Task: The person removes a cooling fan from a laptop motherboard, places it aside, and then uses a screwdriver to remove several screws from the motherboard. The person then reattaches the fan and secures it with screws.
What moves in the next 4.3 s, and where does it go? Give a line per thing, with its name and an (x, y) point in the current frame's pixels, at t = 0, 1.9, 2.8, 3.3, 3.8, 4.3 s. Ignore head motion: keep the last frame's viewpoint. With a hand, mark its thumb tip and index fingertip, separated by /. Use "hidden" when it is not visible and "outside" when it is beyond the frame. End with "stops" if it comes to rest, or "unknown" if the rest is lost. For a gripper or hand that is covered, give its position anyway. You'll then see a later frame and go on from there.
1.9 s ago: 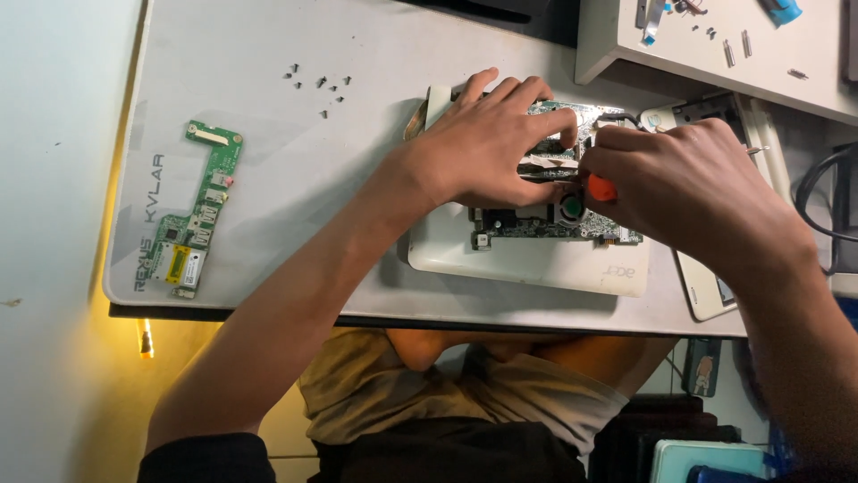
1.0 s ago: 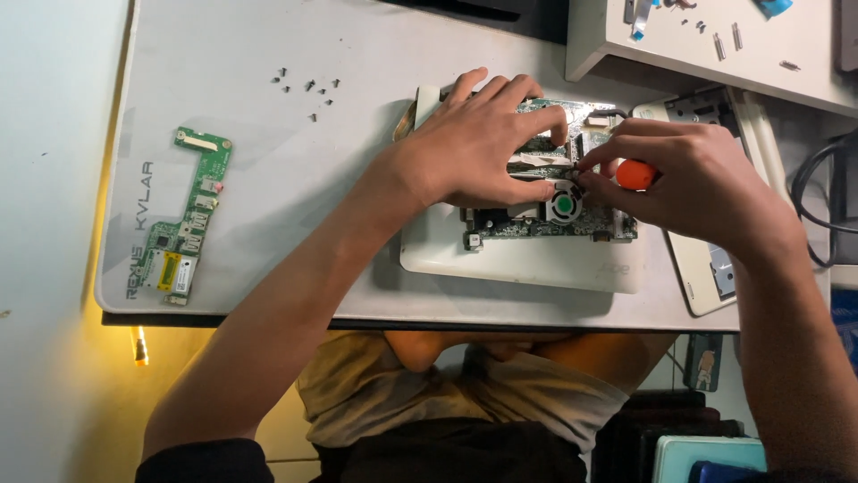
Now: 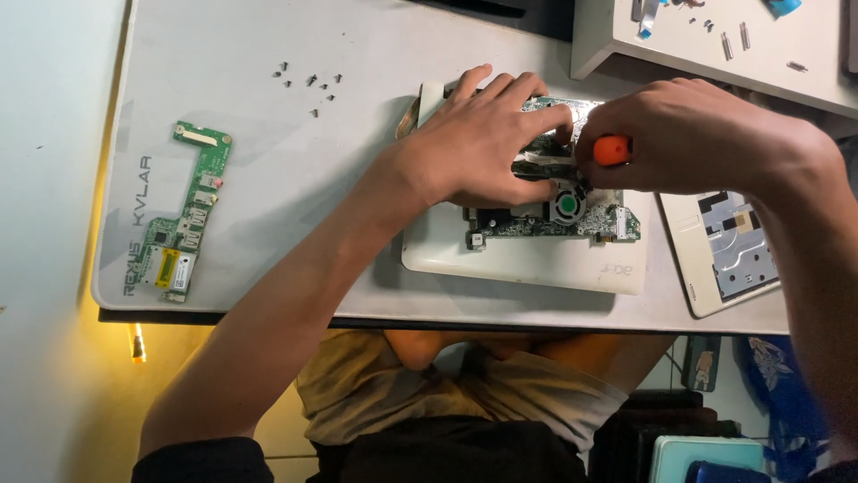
orange and black screwdriver: (610, 152) (699, 34) (700, 51) (492, 31) (391, 26) (440, 18)
small black screw: hidden hidden hidden hidden (327, 84) (350, 77)
metal screwdriver bit: hidden (632, 50) (596, 71) (409, 83) (327, 81) (350, 68)
left hand: (551, 192)/(560, 133) (336, 105)/(335, 108) (331, 92)/(339, 93) (283, 81)/(291, 90) (299, 85)/(294, 99) (340, 87)/(331, 91)
right hand: (594, 174)/(604, 173) (763, 14)/outside (710, 37)/(735, 14) (467, 31)/(502, 3) (368, 28)/outside (415, 19)/outside

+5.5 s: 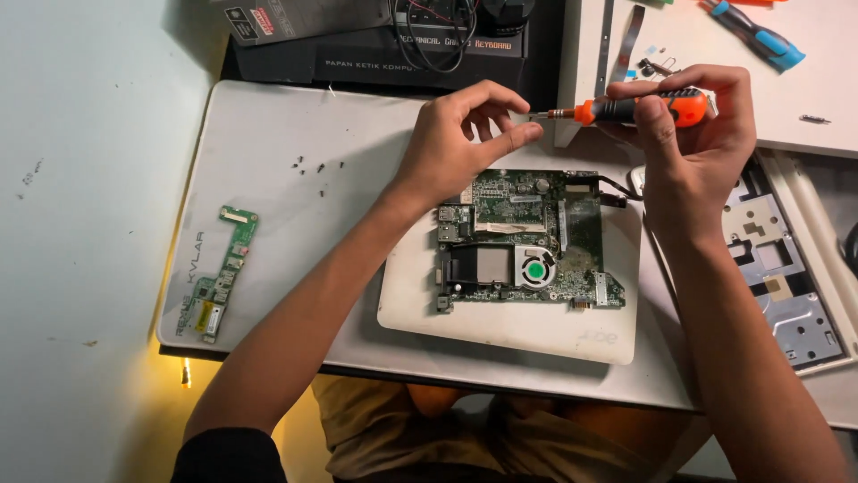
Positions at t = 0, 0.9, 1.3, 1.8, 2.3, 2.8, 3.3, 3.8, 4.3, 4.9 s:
orange and black screwdriver: (630, 110) (638, 109) (611, 119) (607, 123) (615, 124) (616, 123) (597, 143) (617, 143) (635, 171) (616, 184)
small black screw: (531, 115) (535, 114) (521, 131) (514, 118) (514, 124) (519, 123) (514, 130) (522, 137) hidden hidden
metal screwdriver bit: (540, 114) (546, 113) (532, 128) (524, 120) (527, 123) (529, 123) (521, 132) (530, 138) (563, 218) (557, 228)
left hand: (537, 133)/(527, 118) (506, 122)/(507, 123) (455, 130)/(464, 117) (518, 127)/(514, 131) (522, 136)/(527, 126) (519, 131)/(529, 122) (514, 135)/(522, 129) (523, 142)/(530, 138) (562, 239)/(559, 224) (548, 243)/(550, 231)
right hand: (648, 97)/(673, 87) (661, 96)/(684, 89) (622, 108)/(646, 96) (617, 117)/(650, 103) (629, 112)/(657, 101) (629, 112)/(655, 102) (582, 147)/(601, 127) (606, 141)/(637, 128) (610, 166)/(644, 134) (580, 186)/(612, 150)

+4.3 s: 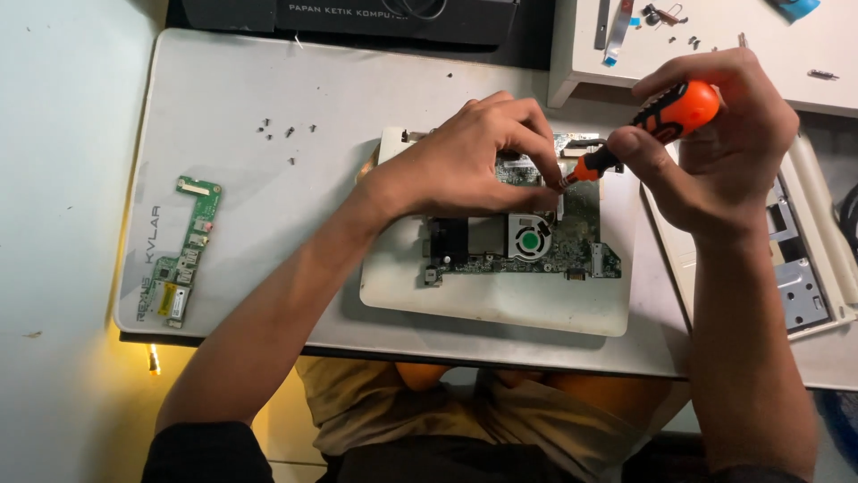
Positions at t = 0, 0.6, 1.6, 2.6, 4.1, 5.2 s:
orange and black screwdriver: (641, 131) (620, 147) (592, 159) (577, 160) (575, 166) (578, 175)
metal screwdriver bit: (560, 185) (554, 197) hidden hidden hidden (531, 225)
left hand: (560, 208)/(557, 192) (544, 213)/(546, 200) (537, 213)/(539, 207) (558, 222)/(564, 187) (560, 227)/(569, 192) (548, 193)/(558, 198)
right hand: (614, 127)/(653, 89) (580, 149)/(617, 108) (575, 154)/(599, 129) (520, 156)/(589, 151) (559, 163)/(636, 155) (525, 187)/(585, 130)

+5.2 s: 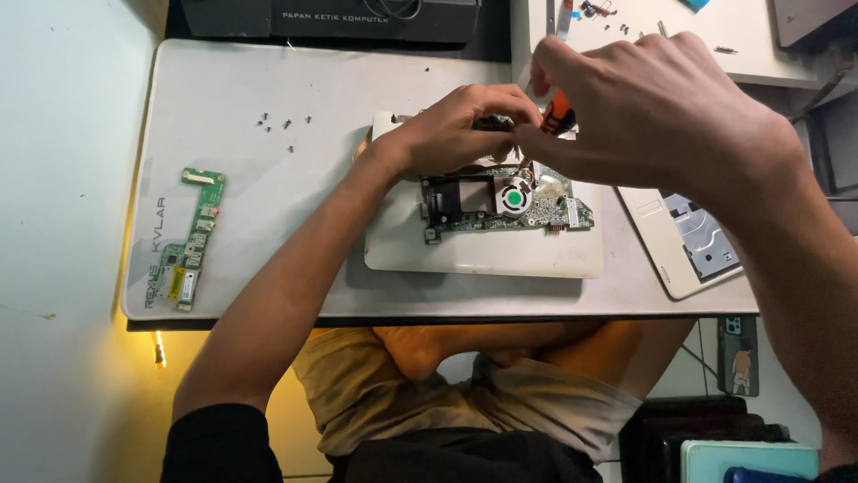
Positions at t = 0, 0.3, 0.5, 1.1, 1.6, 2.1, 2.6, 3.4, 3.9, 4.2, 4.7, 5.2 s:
orange and black screwdriver: (554, 121) (553, 132) (549, 127) (554, 126) (549, 139) (552, 124) (545, 131) (544, 129) (551, 128) (555, 126) (561, 131) (567, 125)
left hand: (530, 141)/(539, 147) (505, 141)/(538, 142) (513, 139)/(538, 143) (516, 137)/(536, 144) (510, 138)/(540, 142) (511, 136)/(541, 137) (506, 138)/(529, 143) (510, 131)/(537, 139) (501, 133)/(531, 143) (499, 131)/(534, 141) (504, 132)/(532, 143) (499, 124)/(534, 138)
right hand: (512, 133)/(554, 86) (509, 107)/(609, 126) (530, 109)/(592, 116) (541, 121)/(573, 94) (515, 120)/(582, 117) (518, 122)/(561, 86) (524, 164)/(556, 121) (529, 155)/(557, 127) (534, 149)/(561, 125) (535, 149)/(567, 128) (543, 161)/(566, 138) (539, 159)/(561, 127)

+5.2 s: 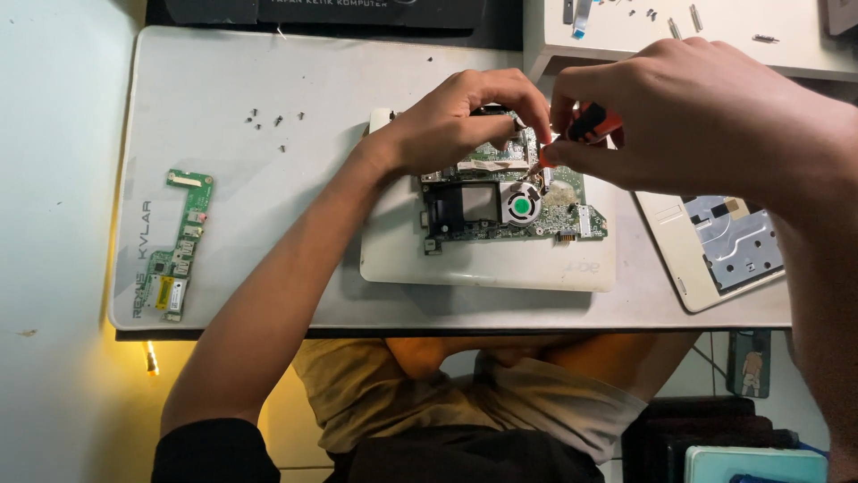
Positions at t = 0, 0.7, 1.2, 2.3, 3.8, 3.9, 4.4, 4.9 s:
orange and black screwdriver: (582, 129) (579, 80) (586, 87) (554, 105) (703, 54) (764, 51) (792, 56) (630, 83)
metal screwdriver bit: (524, 178) (526, 56) (532, 67) (507, 76) (692, 21) (740, 24) (714, 38) (714, 38)
metal screwdriver bit: (766, 39) (766, 39) (766, 39) (766, 39) (766, 39) (752, 41) (674, 54) (573, 71)
left hand: (506, 128)/(545, 145) (529, 68)/(522, 73) (542, 87)/(536, 75) (499, 82)/(488, 67) (508, 22)/(523, 39) (504, 33)/(520, 63) (506, 34)/(526, 73) (515, 44)/(531, 82)
right hand: (549, 166)/(575, 131) (576, 94)/(564, 70) (585, 98)/(569, 75) (532, 88)/(511, 76) (664, 53)/(675, 55) (737, 39)/(727, 59) (768, 40)/(758, 61) (586, 76)/(557, 47)

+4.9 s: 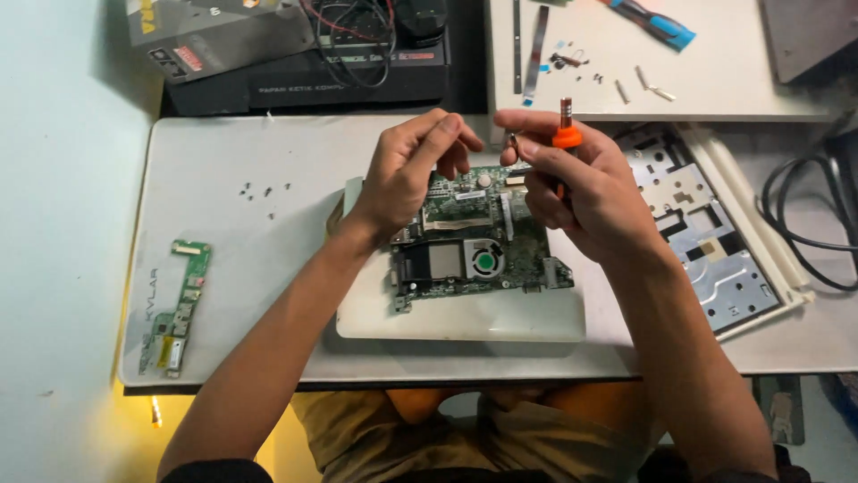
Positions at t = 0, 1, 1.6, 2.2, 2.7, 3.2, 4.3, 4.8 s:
orange and black screwdriver: (566, 150) (553, 164) (536, 187) (538, 209) (537, 218) (536, 227) (533, 225) (573, 187)
metal screwdriver bit: (512, 142) (505, 166) (487, 202) (486, 227) (484, 229) (483, 231) hidden (501, 190)
left hand: (456, 124)/(480, 151) (454, 125)/(477, 160) (450, 124)/(473, 159) (448, 123)/(471, 158) (449, 120)/(472, 156) (448, 120)/(473, 156) (448, 118)/(473, 155) (464, 147)/(477, 164)
right hand: (523, 147)/(498, 121) (513, 159)/(503, 155) (485, 200)/(493, 191) (493, 232)/(498, 224) (490, 237)/(490, 225) (492, 245)/(487, 227) (501, 230)/(505, 221) (510, 191)/(516, 185)

